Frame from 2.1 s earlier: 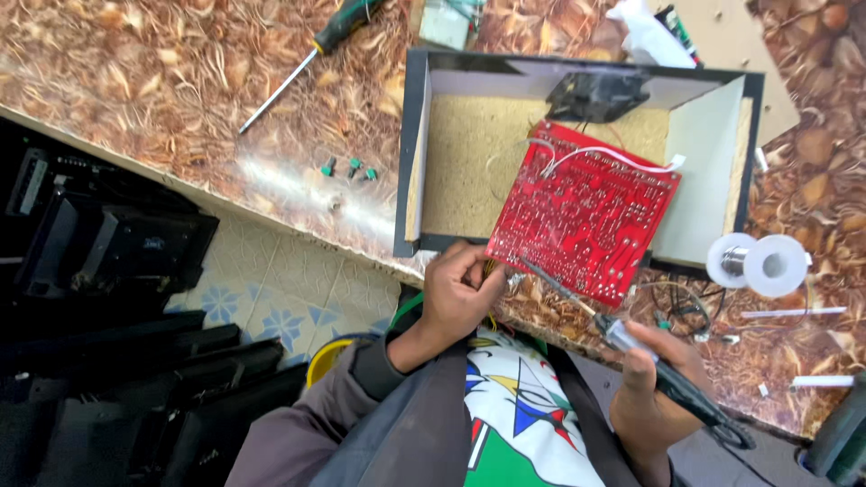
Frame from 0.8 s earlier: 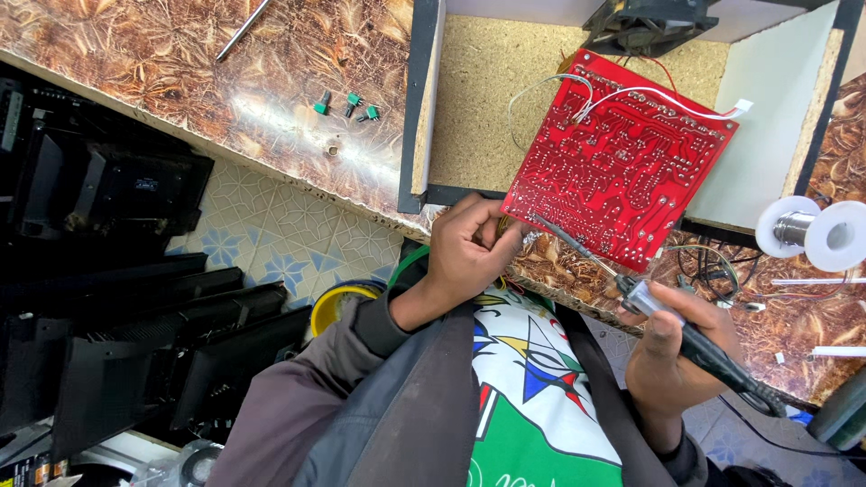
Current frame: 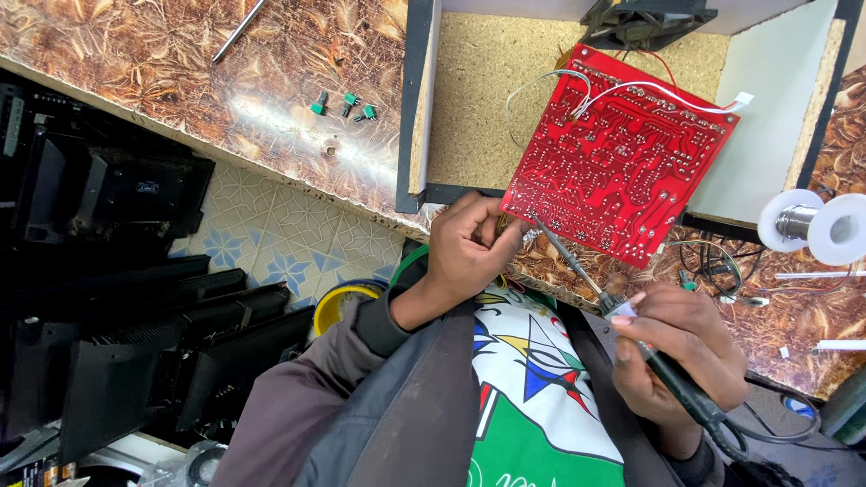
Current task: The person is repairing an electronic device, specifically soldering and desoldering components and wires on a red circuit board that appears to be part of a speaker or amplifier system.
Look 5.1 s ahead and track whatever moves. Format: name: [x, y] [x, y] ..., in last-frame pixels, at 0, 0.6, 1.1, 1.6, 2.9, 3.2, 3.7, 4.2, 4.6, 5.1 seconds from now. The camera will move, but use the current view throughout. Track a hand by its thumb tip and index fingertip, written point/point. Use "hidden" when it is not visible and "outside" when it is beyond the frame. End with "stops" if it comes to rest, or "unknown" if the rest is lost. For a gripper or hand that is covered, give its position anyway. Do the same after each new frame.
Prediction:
soldering iron: [620, 315] [615, 308] [604, 311] [603, 312] [606, 309] [604, 309] [673, 315] [653, 277] [642, 272] [639, 271]
right hand: [628, 337]/[620, 317] [623, 324]/[611, 312] [604, 329]/[589, 317] [608, 333]/[590, 322] [607, 329]/[593, 318] [608, 332]/[590, 318] [661, 355]/[663, 325] [612, 279]/[599, 284] [605, 285]/[595, 282] [602, 288]/[596, 279]

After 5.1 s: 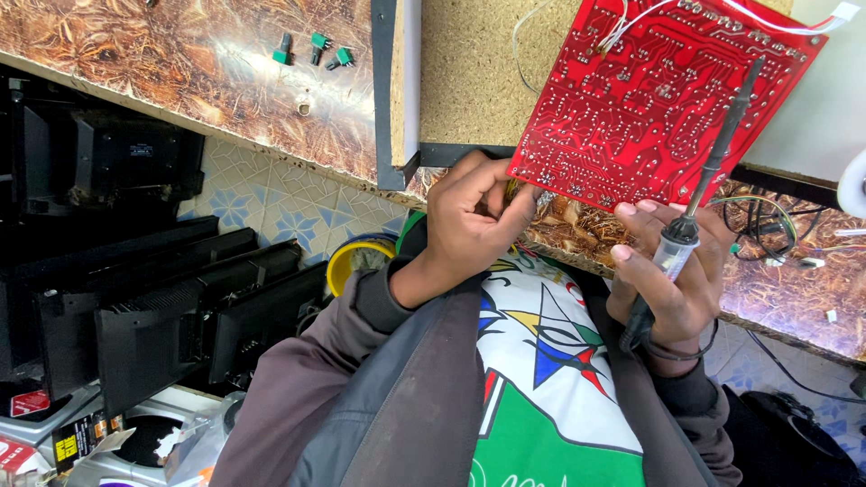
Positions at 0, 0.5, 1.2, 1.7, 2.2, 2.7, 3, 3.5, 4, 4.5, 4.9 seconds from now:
soldering iron: [674, 250] [688, 258] outside outside outside outside outside outside outside outside [668, 324]
red circuit board: [663, 99] [671, 101] [693, 124] stops
white solder spool: [855, 187] [855, 187] [855, 187] outside outside outside outside outside outside outside outside
yellow, red and black wire harness: [510, 193] [515, 194] [523, 221] [549, 244] stops
left hand: [534, 183]/[527, 181] [536, 184]/[525, 186] [526, 217]/[498, 202] outside outside outside outside outside [832, 311]/[832, 299] [761, 336]/[747, 296] [490, 241]/[486, 225]
right hand: [626, 270]/[620, 259] [600, 251]/[628, 254] [790, 378]/[799, 370] outside outside outside outside outside outside outside [611, 314]/[614, 321]

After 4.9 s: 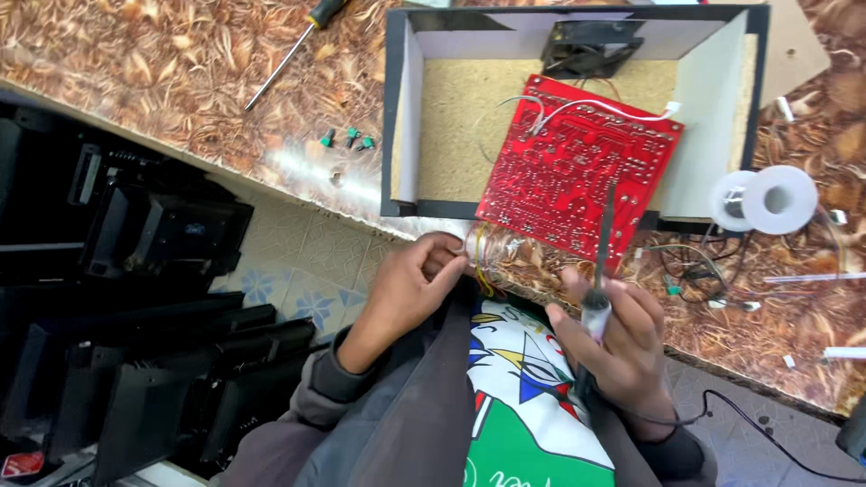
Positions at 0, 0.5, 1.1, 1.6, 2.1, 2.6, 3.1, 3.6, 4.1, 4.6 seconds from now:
soldering iron: [594, 315] [567, 242] [650, 192] [714, 71] [646, 337] [778, 344] outside outside outside outside
red circuit board: [579, 173] [581, 162] [596, 145] [607, 97] [642, 98] stops
yellow, red and black wire harness: [480, 264] [480, 264] [462, 265] [428, 200] [434, 168] [499, 237] [485, 265] [474, 254] [471, 242] [469, 243]
left hand: [464, 262]/[462, 253] [460, 300]/[453, 283] [435, 340]/[446, 342] [475, 251]/[500, 246] [510, 186]/[527, 200] [566, 314]/[583, 293] [508, 329]/[543, 321] [497, 288]/[519, 285] [507, 280]/[509, 298] [502, 299]/[511, 313]
right hand: [554, 313]/[552, 312] [547, 258]/[545, 251] [617, 209]/[608, 207] [675, 104]/[665, 77] [538, 364]/[582, 336] [645, 309]/[695, 332] [820, 380]/[827, 381] outside outside outside

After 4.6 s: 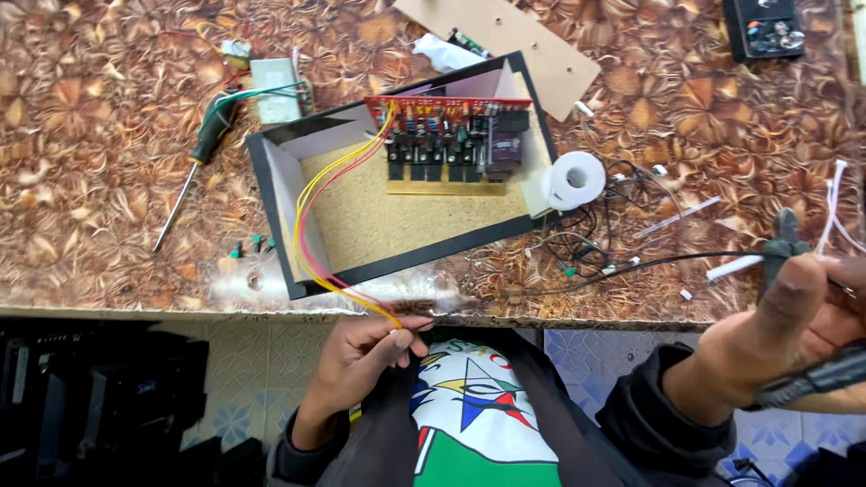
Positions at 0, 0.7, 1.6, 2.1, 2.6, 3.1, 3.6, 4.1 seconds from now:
soldering iron: [819, 379] [764, 305] [693, 252] [651, 222] [627, 261] [595, 317] [506, 66] [501, 181]
red circuit board: [449, 139] [449, 139] [449, 139] [449, 139] [449, 139] [449, 139] [434, 144] [437, 176]
yellow, red and black wire harness: [359, 298] [381, 290] [364, 298] [428, 259] [370, 261] [379, 288] [396, 275] [393, 280]
left hand: [406, 334]/[425, 343] [396, 316]/[404, 331] [367, 316]/[398, 323] [401, 385]/[413, 383] [459, 313]/[470, 303] [342, 287]/[360, 285] [371, 252]/[380, 233] [373, 234]/[357, 221]
right hand: [800, 273]/[850, 295] [663, 291]/[750, 297] [684, 229]/[654, 237] [546, 292]/[617, 270] [516, 309]/[576, 301] [497, 386]/[529, 348] [486, 140]/[477, 111] [464, 223]/[468, 209]

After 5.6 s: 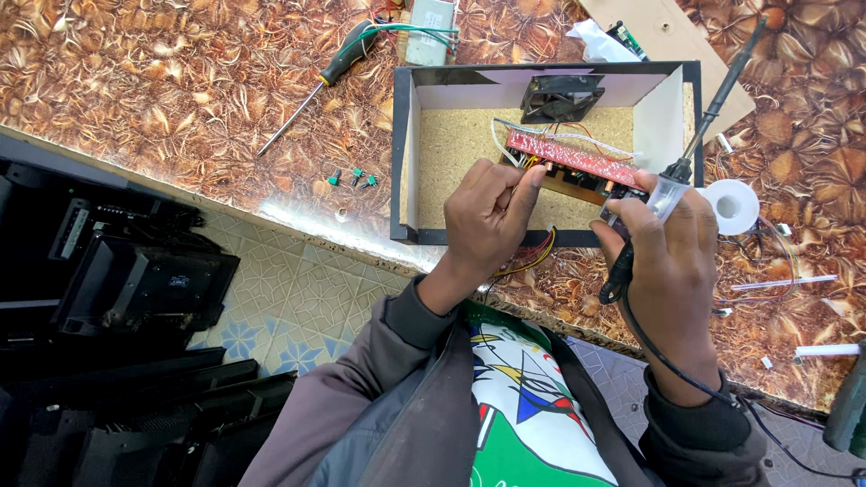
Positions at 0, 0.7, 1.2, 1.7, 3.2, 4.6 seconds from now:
soldering iron: [667, 196] [666, 196] [644, 261] [601, 305] [688, 390] [676, 384]
red circuit board: [578, 164] [578, 162] [571, 186] [545, 209] [527, 210] [527, 210]
yellow, red and black wire harness: [533, 256] [534, 256] [534, 264] [529, 292] [517, 288] [515, 290]
left hand: [539, 177]/[524, 200] [540, 172]/[524, 198] [507, 225]/[532, 219] [495, 267]/[492, 254] [474, 257]/[464, 260] [472, 259]/[461, 258]
right hand: [597, 219]/[616, 207] [601, 218]/[619, 207] [596, 269]/[595, 262] [568, 297]/[561, 305] [692, 418]/[708, 396] [669, 408]/[668, 386]

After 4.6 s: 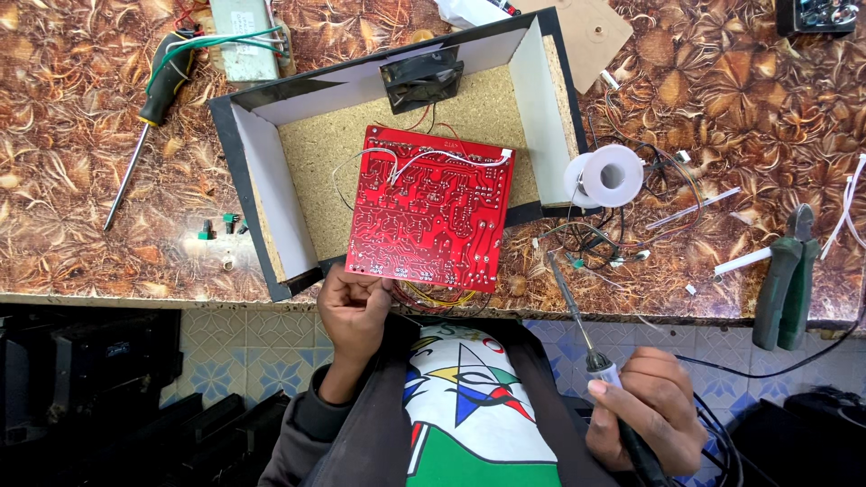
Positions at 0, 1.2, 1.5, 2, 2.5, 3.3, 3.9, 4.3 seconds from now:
soldering iron: [605, 379] [665, 417] [501, 300] [473, 269] [509, 192] [516, 144] stops
red circuit board: [430, 210] [438, 211] [435, 211] [429, 205] [420, 188] [422, 175] stops
yellow, red and black wire harness: [440, 299] [447, 298] [441, 303] [431, 307] [422, 302] stops
left hand: [386, 280]/[374, 283] [390, 283]/[378, 290] [395, 284]/[380, 291] [390, 287]/[381, 273] [386, 249]/[376, 239] [394, 194]/[386, 199] stops
right hand: [602, 407]/[598, 382] [651, 435]/[662, 433] [466, 333]/[463, 321] [449, 283]/[436, 289] [478, 212]/[477, 221] [497, 182]/[481, 180] stops

